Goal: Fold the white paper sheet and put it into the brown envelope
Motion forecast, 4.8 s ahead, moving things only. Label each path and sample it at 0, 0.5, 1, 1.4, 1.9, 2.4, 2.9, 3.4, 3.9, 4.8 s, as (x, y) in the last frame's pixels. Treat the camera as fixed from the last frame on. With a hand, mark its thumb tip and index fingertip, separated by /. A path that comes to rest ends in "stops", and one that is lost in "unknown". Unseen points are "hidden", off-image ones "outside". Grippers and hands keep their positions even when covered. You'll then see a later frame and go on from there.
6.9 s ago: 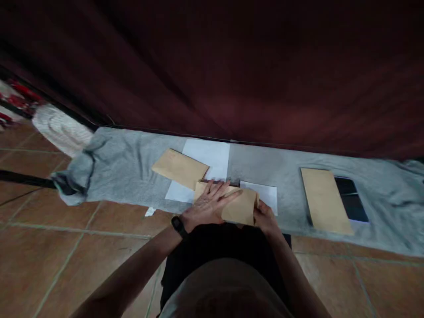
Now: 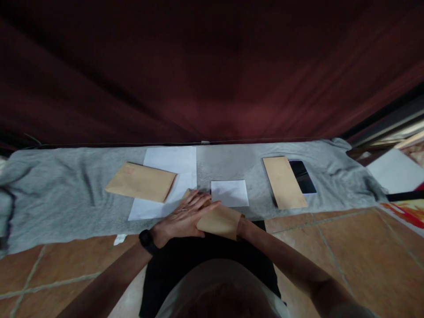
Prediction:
brown envelope: (211, 217) (211, 217) (208, 208) (206, 203) (208, 202) (203, 199) (199, 201) stops
folded white paper: (229, 193) (229, 193) (229, 193) (229, 193) (229, 193) (229, 193) (230, 191) (233, 190) (257, 187) (251, 198)
left hand: (203, 233)/(218, 202) (208, 234)/(225, 204) (209, 220)/(224, 196) (206, 217)/(218, 186) (204, 222)/(213, 184) (202, 210)/(211, 183) (200, 214)/(206, 187) (201, 215)/(207, 188) stops

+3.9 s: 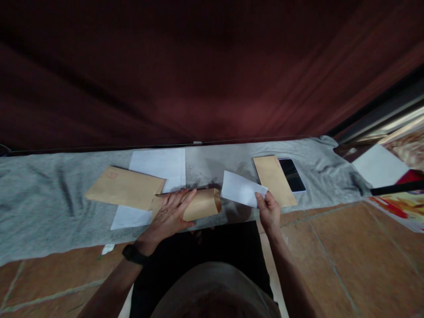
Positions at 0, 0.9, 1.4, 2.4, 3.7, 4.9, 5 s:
brown envelope: (188, 206) (186, 206) (188, 207) (199, 207) (197, 207) (197, 215) (197, 216)
folded white paper: (242, 190) (236, 203) (229, 203) hidden hidden hidden hidden
left hand: (193, 220)/(194, 191) (193, 221)/(194, 190) (195, 225)/(198, 193) (203, 228)/(210, 194) (199, 225)/(207, 199) (194, 215)/(190, 194) (194, 214)/(187, 194)
right hand: (258, 195)/(255, 194) (250, 200)/(245, 203) (241, 202)/(238, 206) (226, 209)/(221, 210) (225, 204)/(225, 208) (220, 205)/(219, 198) (218, 210)/(217, 201)

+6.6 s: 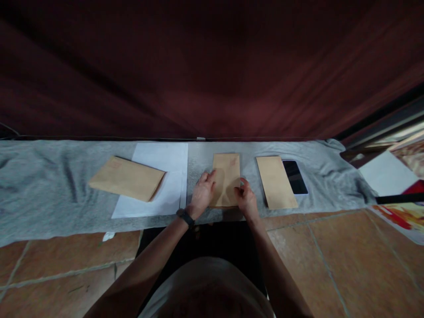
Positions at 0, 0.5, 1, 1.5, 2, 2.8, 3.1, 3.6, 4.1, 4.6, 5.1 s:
left hand: (213, 184)/(217, 172) (230, 185)/(233, 174) (231, 177)/(234, 166) (231, 179)/(236, 169) (231, 195)/(235, 183) (218, 208)/(222, 200) (217, 205)/(221, 200) (213, 214)/(222, 201) (219, 220)/(220, 201) (228, 207)/(234, 193) (235, 175)/(236, 162)
right hand: (236, 189)/(239, 180) (236, 189)/(238, 180) (236, 188)/(237, 178) (237, 189)/(237, 179) (237, 198)/(234, 187) (235, 208)/(231, 198) (235, 203)/(231, 199) (217, 220)/(218, 204) (231, 217)/(229, 203) stops

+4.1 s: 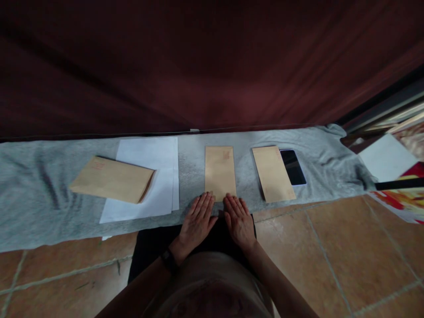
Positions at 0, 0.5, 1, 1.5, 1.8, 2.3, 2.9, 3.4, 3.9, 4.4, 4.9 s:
brown envelope: (220, 173) (220, 173) (219, 174) (220, 174) (220, 174) (220, 174) (219, 171) (205, 167) (210, 174) stops
left hand: (215, 216)/(215, 198) (223, 203)/(229, 188) (230, 169)/(230, 154) (231, 173)/(234, 160) (231, 192)/(233, 177) (219, 214)/(220, 196) (213, 204)/(218, 197) (206, 189)/(205, 195) (215, 203)/(219, 209) (216, 208)/(218, 190) (215, 187)/(220, 173)
right hand: (227, 213)/(224, 199) (230, 214)/(226, 199) (230, 213)/(227, 198) (230, 213)/(226, 199) (231, 213)/(226, 199) (234, 210)/(232, 195) (232, 195)/(231, 192) (224, 191)/(225, 182) (227, 194)/(226, 186) (225, 196)/(223, 187) (217, 210)/(215, 194)

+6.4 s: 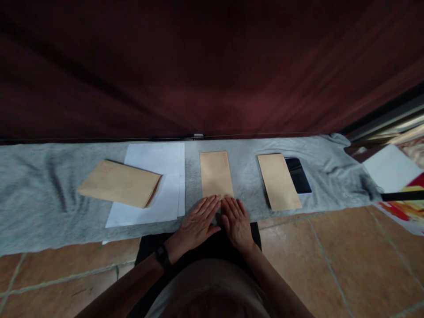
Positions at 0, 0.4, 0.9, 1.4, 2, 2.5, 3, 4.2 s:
left hand: (220, 227)/(222, 204) (216, 227)/(218, 205) (210, 231)/(211, 208) (210, 231)/(210, 208) (225, 202)/(227, 187) (229, 176)/(230, 162) (224, 202)/(229, 189) (206, 208)/(203, 195)
right hand: (224, 216)/(222, 201) (211, 223)/(213, 203) (231, 216)/(231, 199) (213, 223)/(212, 205) (226, 216)/(225, 200) (227, 216)/(225, 200) (227, 216)/(225, 200) (231, 213)/(227, 201)

